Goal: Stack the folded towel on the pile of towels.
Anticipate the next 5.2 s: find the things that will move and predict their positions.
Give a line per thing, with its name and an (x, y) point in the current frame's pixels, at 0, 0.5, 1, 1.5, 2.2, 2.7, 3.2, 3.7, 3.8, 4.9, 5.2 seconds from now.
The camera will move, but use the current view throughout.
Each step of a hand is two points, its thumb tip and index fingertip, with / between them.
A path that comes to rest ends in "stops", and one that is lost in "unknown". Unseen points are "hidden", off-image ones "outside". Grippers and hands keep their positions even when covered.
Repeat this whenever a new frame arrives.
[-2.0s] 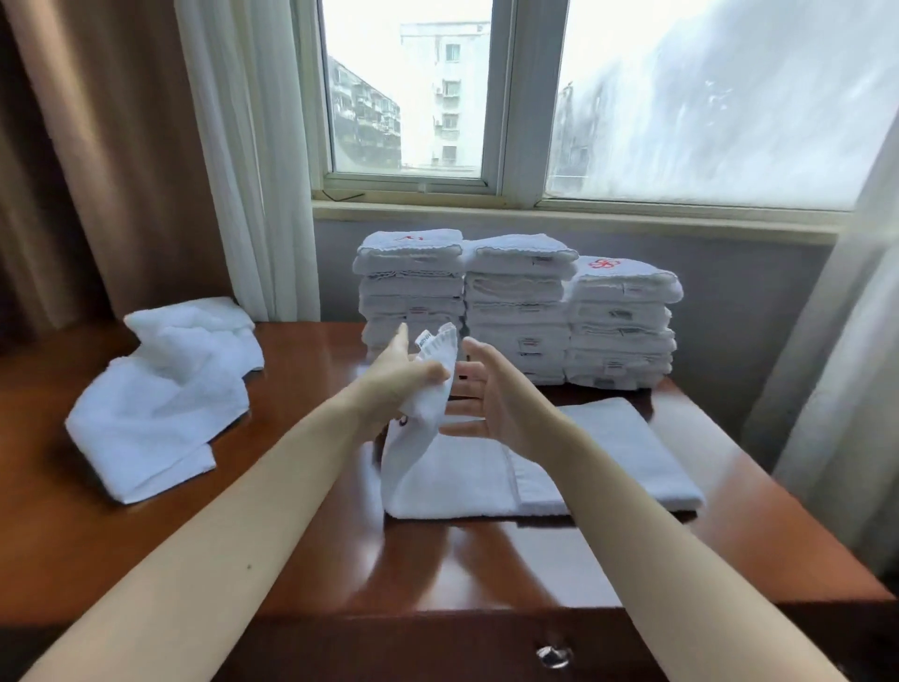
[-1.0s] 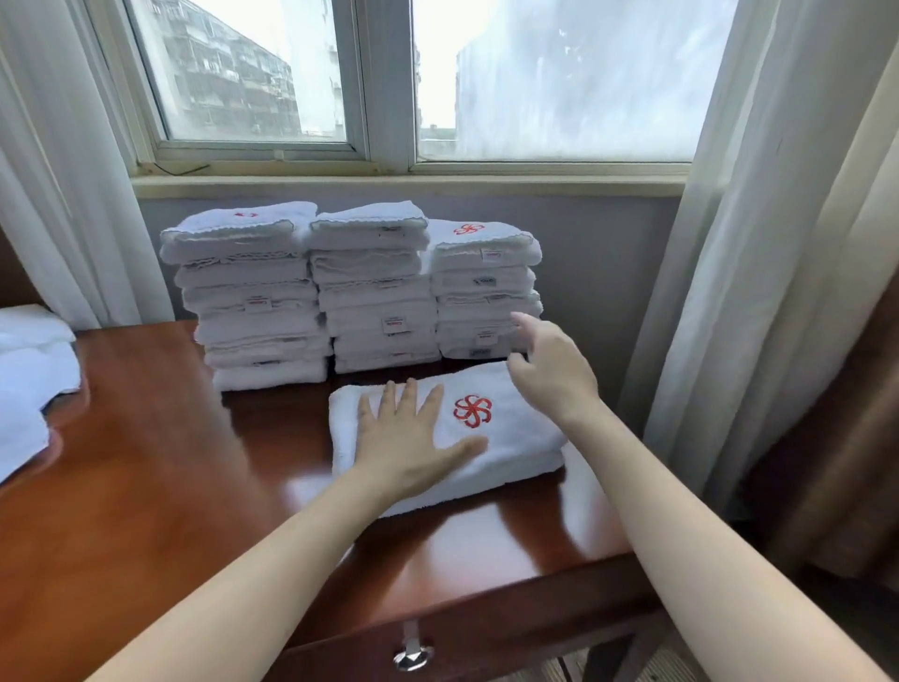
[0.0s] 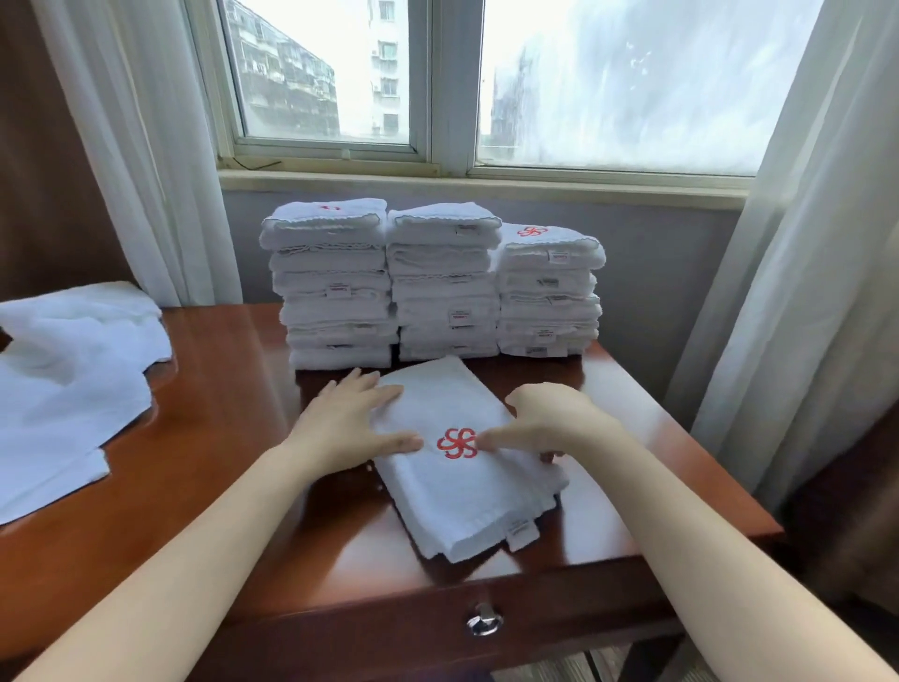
white towel with red flower logo: (457, 450) (440, 446) (442, 455) (452, 406) (548, 231) (546, 189) (537, 231) (557, 227) stops
white towel with red flower logo: (70, 387) (70, 387) (70, 387) (70, 387) (70, 387) (70, 387) (70, 387) (70, 387) (70, 387) (77, 390) (94, 382)
left hand: (422, 439)/(401, 382) (385, 466)/(369, 411) (369, 506)/(384, 429) (376, 473)/(391, 366) (496, 255)/(512, 163) (514, 198)/(514, 136) (514, 214)/(512, 229) (448, 211)/(447, 189) (397, 224)/(395, 198) (42, 460)/(54, 435) (11, 418)/(22, 434)
right hand: (477, 441)/(521, 436) (467, 452)/(485, 400) (502, 497)/(483, 416) (525, 476)/(509, 367) (633, 268)/(625, 183) (611, 200)/(603, 145) (596, 226)/(593, 221) (495, 198)/(481, 173) (442, 208)/(425, 179) (141, 418)/(125, 414) (142, 398)/(130, 404)

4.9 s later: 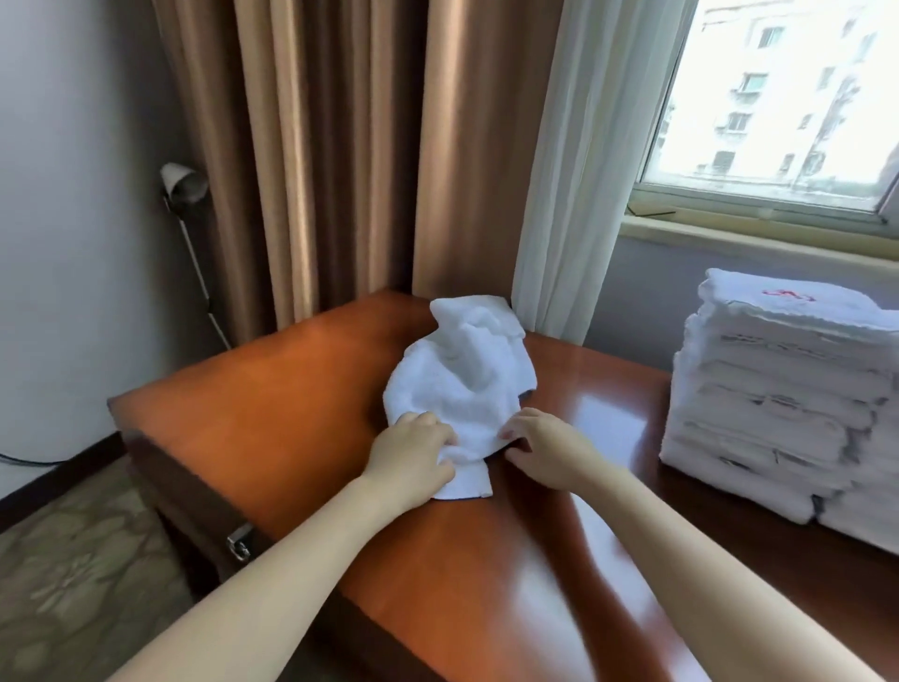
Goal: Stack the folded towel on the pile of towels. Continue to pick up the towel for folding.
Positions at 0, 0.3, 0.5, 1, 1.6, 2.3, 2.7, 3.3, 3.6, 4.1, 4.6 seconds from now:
white towel with red flower logo: (461, 387) (481, 390) (513, 434) (603, 419) (612, 412) (667, 445) (612, 554) (594, 602) (593, 603) (674, 621) (674, 622)
left hand: (448, 454)/(456, 432) (450, 415)/(451, 430) (496, 400)/(500, 413) (649, 322)/(651, 319) (619, 238)/(639, 236) (540, 262)/(543, 286) (624, 539)/(636, 533) (761, 573)/(772, 554) (761, 599)/(782, 569) (852, 494)/(845, 482) outside
right hand: (513, 447)/(498, 433) (531, 436)/(524, 440) (568, 432)/(567, 450) (870, 483)/(872, 491) outside (827, 394)/(859, 407) (785, 573)/(745, 572) outside/(865, 605) (861, 662)/(874, 653) outside outside

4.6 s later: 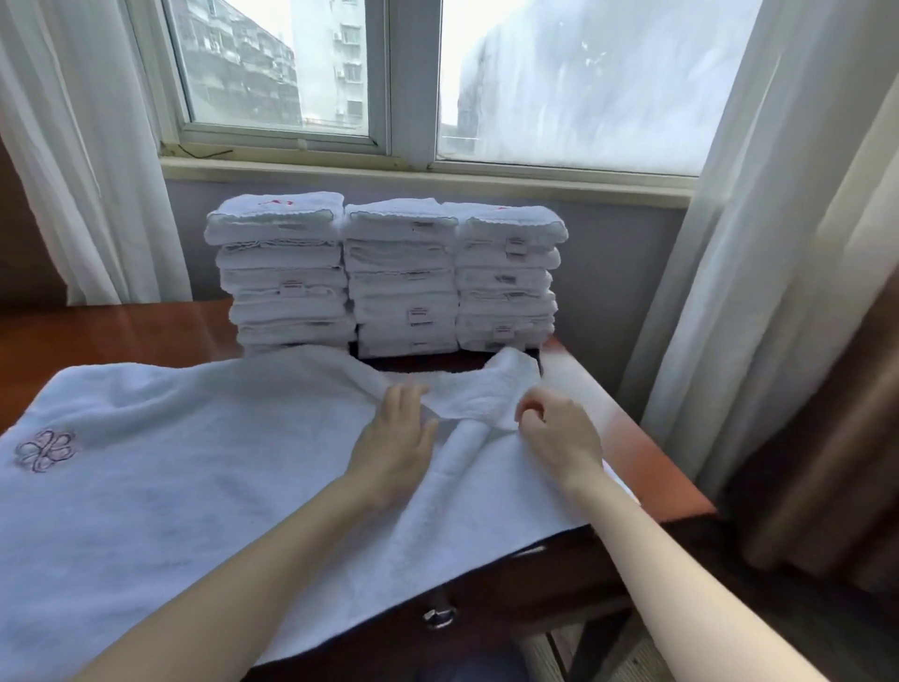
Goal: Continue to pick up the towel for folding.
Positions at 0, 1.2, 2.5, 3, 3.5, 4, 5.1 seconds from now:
white towel with red flower logo: (288, 478) (370, 482) (310, 500) (303, 514) (254, 516) (260, 526) (298, 516)
left hand: (432, 414)/(423, 382) (409, 356)/(403, 348) (459, 449)/(455, 430) (250, 402)/(258, 389) (158, 397)/(176, 391) (157, 417)/(204, 376) outside/(32, 449)
right hand: (534, 415)/(516, 419) (575, 318)/(570, 314) (545, 394)/(535, 397) (324, 397)/(304, 392) (247, 407)/(241, 395) (243, 414)/(231, 387) (180, 471)/(181, 461)

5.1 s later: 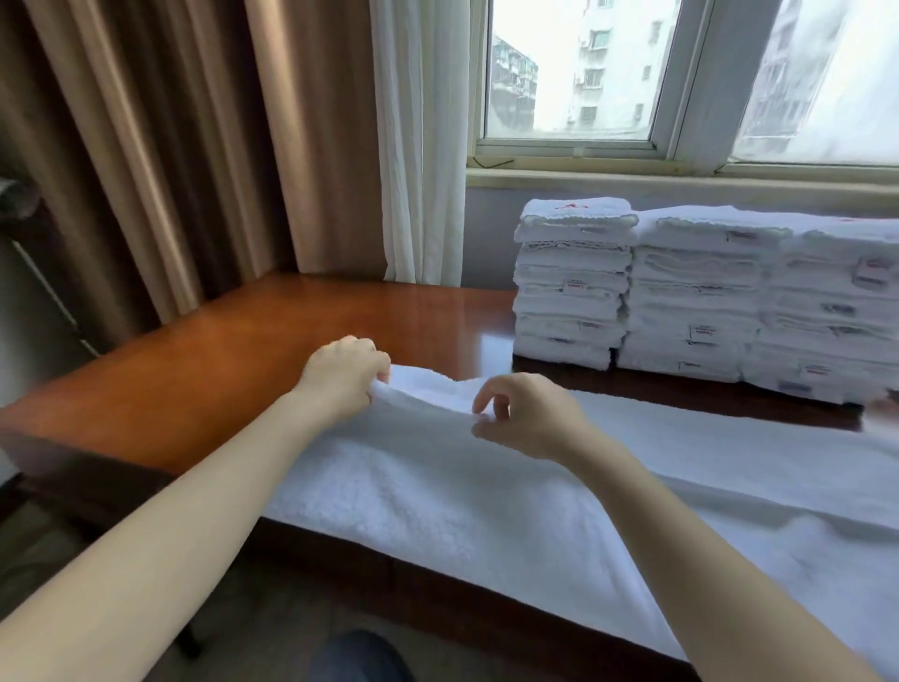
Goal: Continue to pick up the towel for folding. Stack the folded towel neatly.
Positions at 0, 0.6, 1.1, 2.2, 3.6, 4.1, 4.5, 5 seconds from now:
white towel with red flower logo: (562, 499) (549, 494) (518, 473) (534, 495) (577, 445) (564, 449) (523, 447) (522, 455)
left hand: (361, 381)/(384, 378) (405, 355)/(414, 362) (389, 347)/(391, 339) (388, 420)/(388, 391) (354, 365)/(372, 361) (366, 386)/(362, 366) (377, 400)/(378, 384) (496, 465)/(545, 423)
right hand: (479, 425)/(481, 417) (478, 374)/(472, 367) (468, 362)/(472, 375) (453, 430)/(454, 427) (514, 379)/(496, 383) (479, 396)/(471, 400) (431, 404)/(418, 405) (585, 443)/(579, 424)

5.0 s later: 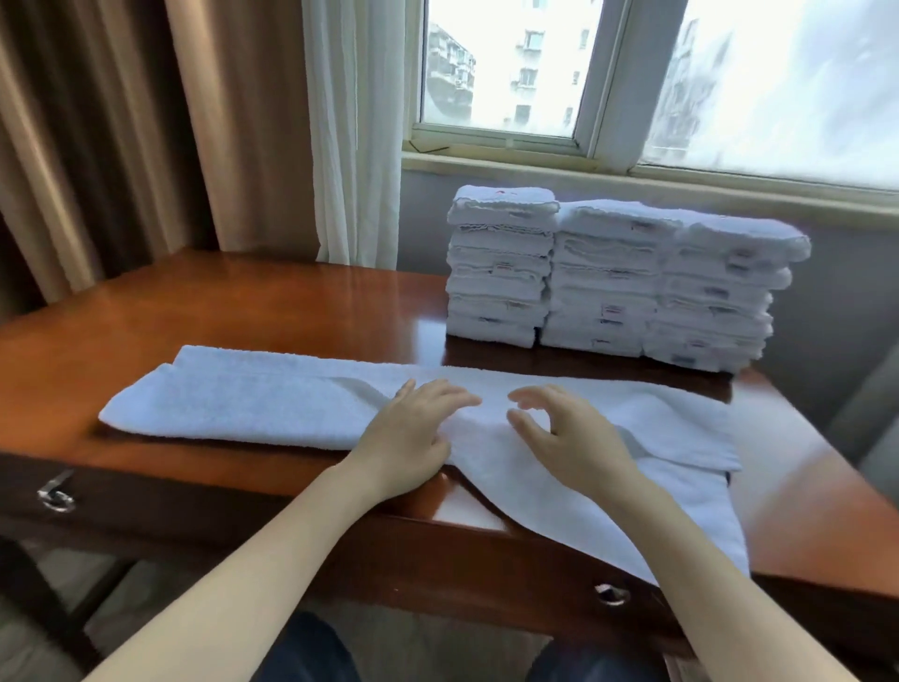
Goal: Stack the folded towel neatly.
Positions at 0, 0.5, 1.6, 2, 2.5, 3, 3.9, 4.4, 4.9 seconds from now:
white towel with red flower logo: (457, 422) (456, 431) (485, 436) (491, 437) (494, 438) (479, 432) (389, 414) (383, 419) (401, 422)
left hand: (432, 432)/(478, 392) (599, 565)/(615, 503) (616, 406)/(591, 410) (604, 407)/(598, 408) (677, 468)/(673, 425) (693, 410)/(708, 395) (461, 402)/(449, 360) (501, 410)/(494, 377) (358, 381)/(355, 361)
right hand: (513, 407)/(509, 392) (633, 566)/(637, 488) (775, 419)/(773, 443) (789, 453)/(787, 430) (749, 451)/(774, 421) (749, 386)/(766, 346) (541, 371)/(526, 343) (521, 417)/(538, 386) (409, 393)/(415, 362)

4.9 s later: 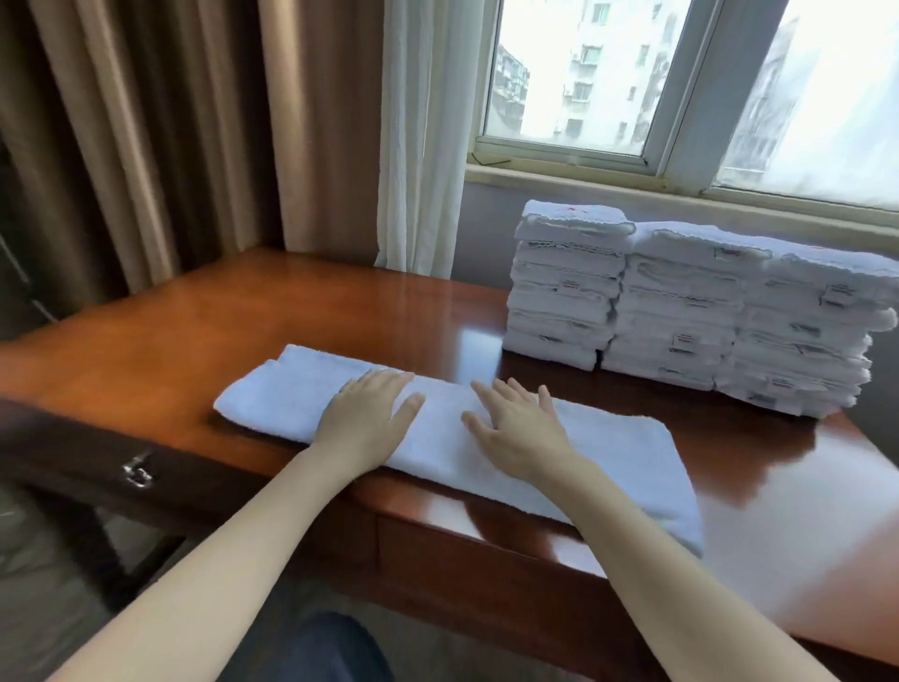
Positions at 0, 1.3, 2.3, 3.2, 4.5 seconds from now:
white towel with red flower logo: (457, 436) (478, 438) (568, 455) (535, 460) (527, 346)
left hand: (417, 391)/(413, 370) (382, 323)/(370, 323) (594, 436)/(572, 400) (514, 418)/(472, 372) (466, 341)/(478, 267)
right hand: (467, 408)/(473, 376) (411, 309)/(398, 326) (676, 456)/(688, 393) (585, 471)/(583, 451) (599, 385)/(576, 274)

